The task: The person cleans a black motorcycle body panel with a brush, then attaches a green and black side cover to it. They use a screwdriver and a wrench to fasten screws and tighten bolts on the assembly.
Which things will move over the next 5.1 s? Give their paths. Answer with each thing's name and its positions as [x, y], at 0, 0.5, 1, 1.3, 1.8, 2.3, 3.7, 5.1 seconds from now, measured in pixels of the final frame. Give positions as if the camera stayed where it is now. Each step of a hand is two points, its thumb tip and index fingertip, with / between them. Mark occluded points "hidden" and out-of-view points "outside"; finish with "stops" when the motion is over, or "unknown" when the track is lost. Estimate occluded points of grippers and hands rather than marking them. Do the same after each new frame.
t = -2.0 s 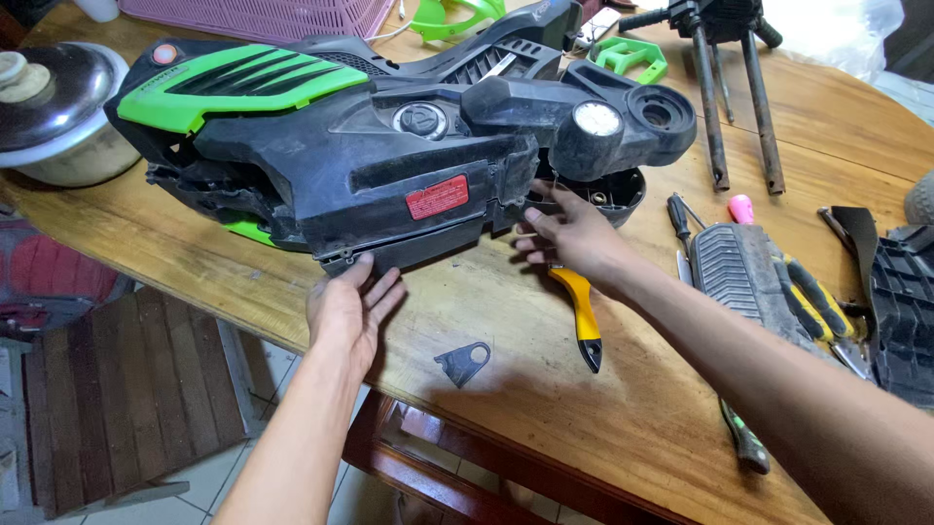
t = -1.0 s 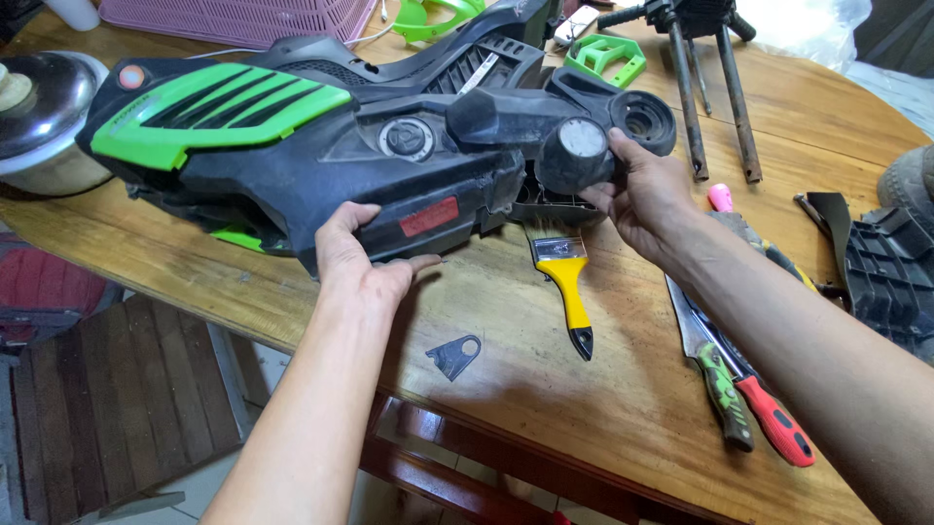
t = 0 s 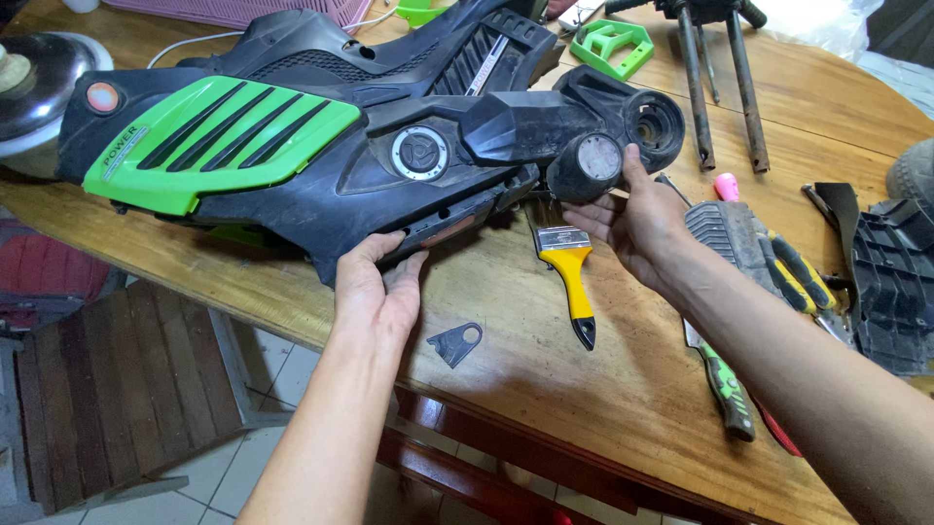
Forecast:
black and green toy motorcycle body: [365, 163] [365, 155] [366, 140] stops
red-handled screwdriver: [773, 427] [773, 427] [773, 427] [773, 427] [773, 427] [773, 427] [773, 427] [663, 289]
grey ribbed plastic footrest: [727, 242] [727, 242] [727, 242] [727, 242] [727, 242] [755, 242] [753, 225] [753, 225]
left hand: [396, 237]/[391, 227] [391, 223]/[390, 215] [368, 168]/[383, 175] [398, 186]/[407, 203] [524, 242]/[519, 252] [594, 244]/[588, 248] [606, 257]/[603, 260] [572, 249]/[573, 250]
right hand: [634, 149]/[589, 168] [644, 153]/[586, 181] [603, 204]/[583, 214] [639, 212]/[620, 217] [671, 221]/[651, 228] [757, 251]/[738, 254] [739, 282]/[737, 297] [641, 297]/[657, 293]

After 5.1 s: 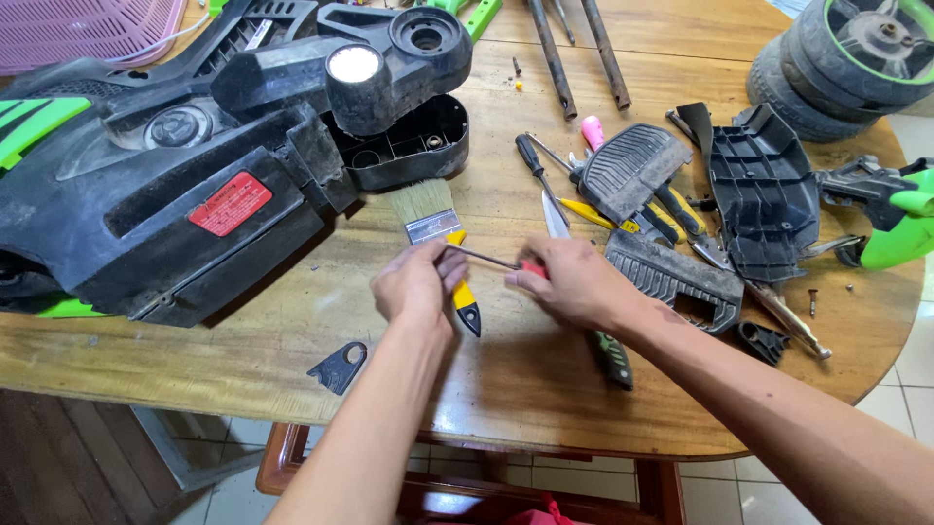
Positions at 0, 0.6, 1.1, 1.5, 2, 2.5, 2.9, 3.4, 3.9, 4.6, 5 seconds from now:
black and green toy motorcycle body: [134, 172] [134, 172] [134, 172] [98, 197] [103, 189] [128, 205] [132, 201] [126, 211] [130, 208] stops
red-handled screwdriver: [525, 268] [470, 246] [423, 227] [376, 223] [306, 224] [297, 236] [299, 188] [195, 92] [156, 57] [132, 71] [133, 72]
left hand: [438, 243]/[441, 243] [316, 250]/[333, 246] [264, 201]/[285, 228] [92, 182]/[202, 171] [161, 194]/[215, 179] [222, 244]/[226, 232] [219, 242]/[230, 231] [216, 251]/[226, 236] stops
right hand: [511, 279]/[530, 269] [472, 254]/[488, 248] [436, 233]/[454, 218] [402, 228]/[418, 203] [363, 226]/[385, 198] [357, 229]/[382, 207] [392, 180]/[393, 144] [311, 132]/[342, 57] [282, 130]/[291, 60] [278, 139]/[278, 70] [288, 137]/[280, 69]

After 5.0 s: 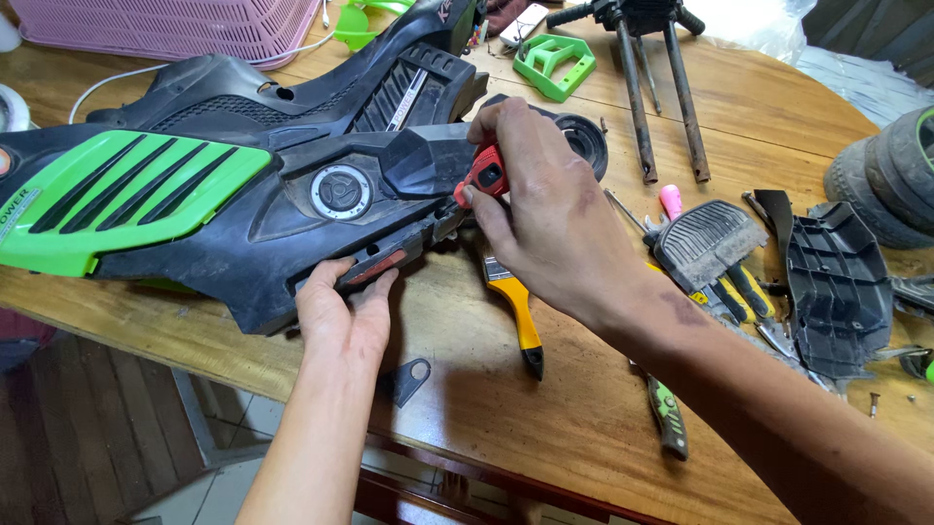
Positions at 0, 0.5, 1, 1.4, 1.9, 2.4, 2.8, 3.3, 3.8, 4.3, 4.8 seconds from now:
red-handled screwdriver: [479, 179] [463, 175] [453, 184] [456, 191] [439, 179] [450, 177] [455, 163] [445, 178] stops
right hand: [469, 191]/[483, 138] [459, 185]/[466, 136] [441, 192]/[450, 145] [443, 196]/[458, 150] [444, 196]/[438, 161] [450, 174]/[436, 129] [451, 160]/[464, 103] [440, 186]/[437, 127] [463, 177]/[433, 125] [479, 192]/[414, 111] [449, 187]/[417, 119]

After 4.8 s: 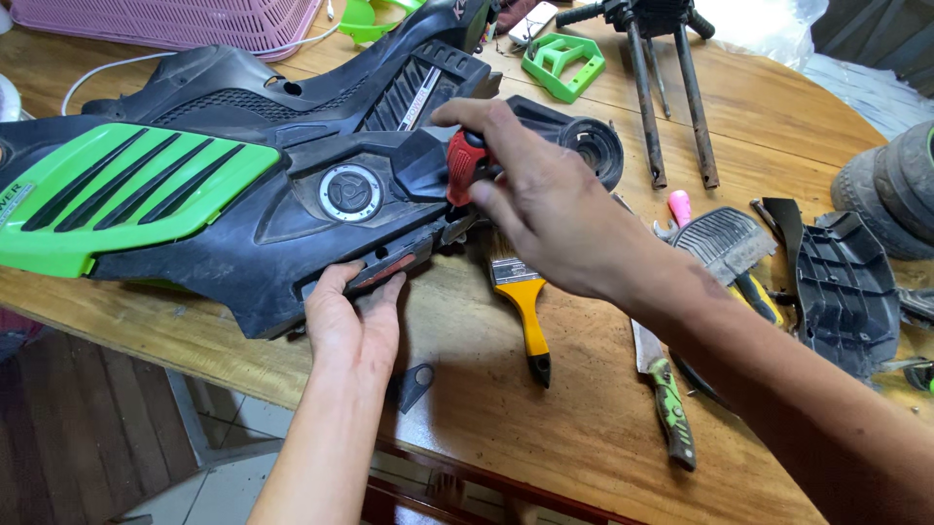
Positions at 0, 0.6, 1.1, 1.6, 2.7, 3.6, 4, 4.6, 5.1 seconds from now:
red-handled screwdriver: [461, 176] [457, 180] [475, 172] [476, 173] [472, 172] [472, 171] [473, 170] [488, 174] [479, 179]
right hand: [469, 188]/[439, 117] [455, 200]/[449, 127] [472, 182]/[468, 108] [476, 177]/[473, 105] [480, 179]/[464, 118] [459, 183]/[464, 112] [487, 155]/[450, 98] [506, 150]/[477, 112] [489, 164]/[473, 118]

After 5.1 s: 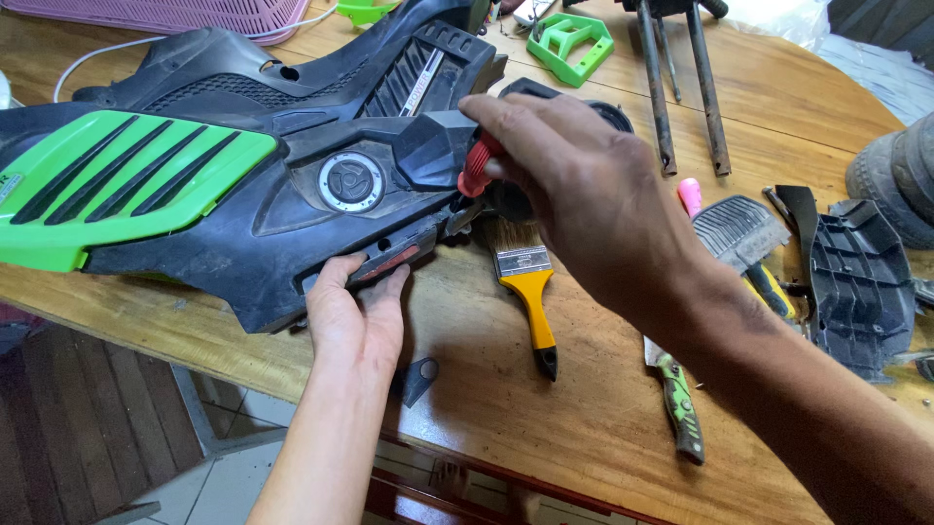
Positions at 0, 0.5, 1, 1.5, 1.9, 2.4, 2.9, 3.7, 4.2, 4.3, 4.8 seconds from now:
red-handled screwdriver: [476, 169] [472, 175] [493, 138] [448, 169] [434, 196] [386, 217] [337, 231] [362, 238] [390, 222] [417, 218] [558, 234]
right hand: [486, 154]/[468, 104] [483, 163]/[457, 113] [546, 88]/[533, 52] [490, 124]/[492, 76] [469, 188]/[478, 105] [411, 211]/[412, 144] [388, 231]/[338, 158] [371, 255]/[376, 181] [440, 220]/[432, 160] [469, 201]/[471, 145] [626, 215]/[609, 202]

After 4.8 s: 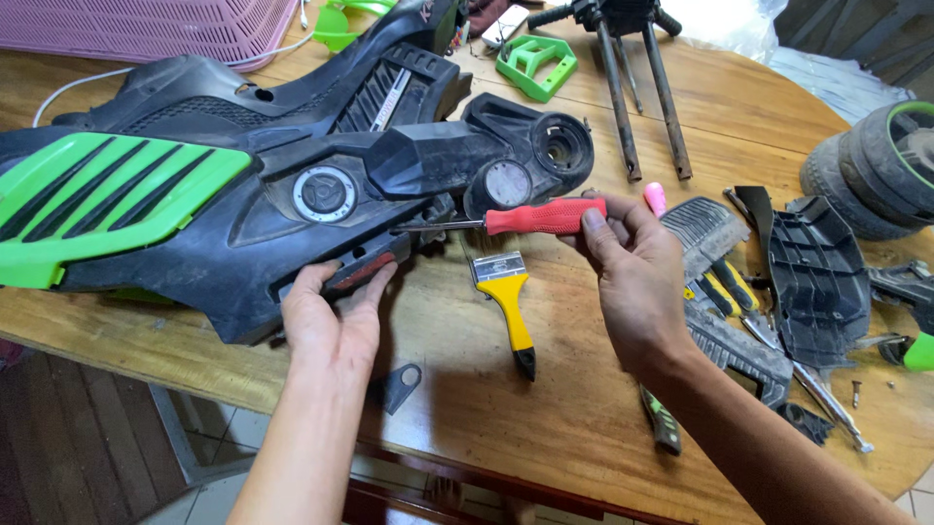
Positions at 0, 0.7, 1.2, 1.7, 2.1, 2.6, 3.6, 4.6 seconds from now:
red-handled screwdriver: [518, 220] [590, 304] [563, 297] stops
black-handled screwdriver: [603, 224] [603, 224] [603, 224] [603, 224] [610, 224] [626, 252] [431, 238] [415, 190]
right hand: [590, 209]/[576, 198] [633, 285]/[618, 286] [644, 278]/[640, 271] [630, 278]/[639, 272] [646, 258]/[657, 261] [702, 191]/[676, 198] [458, 287]/[418, 246] [410, 193]/[405, 144]

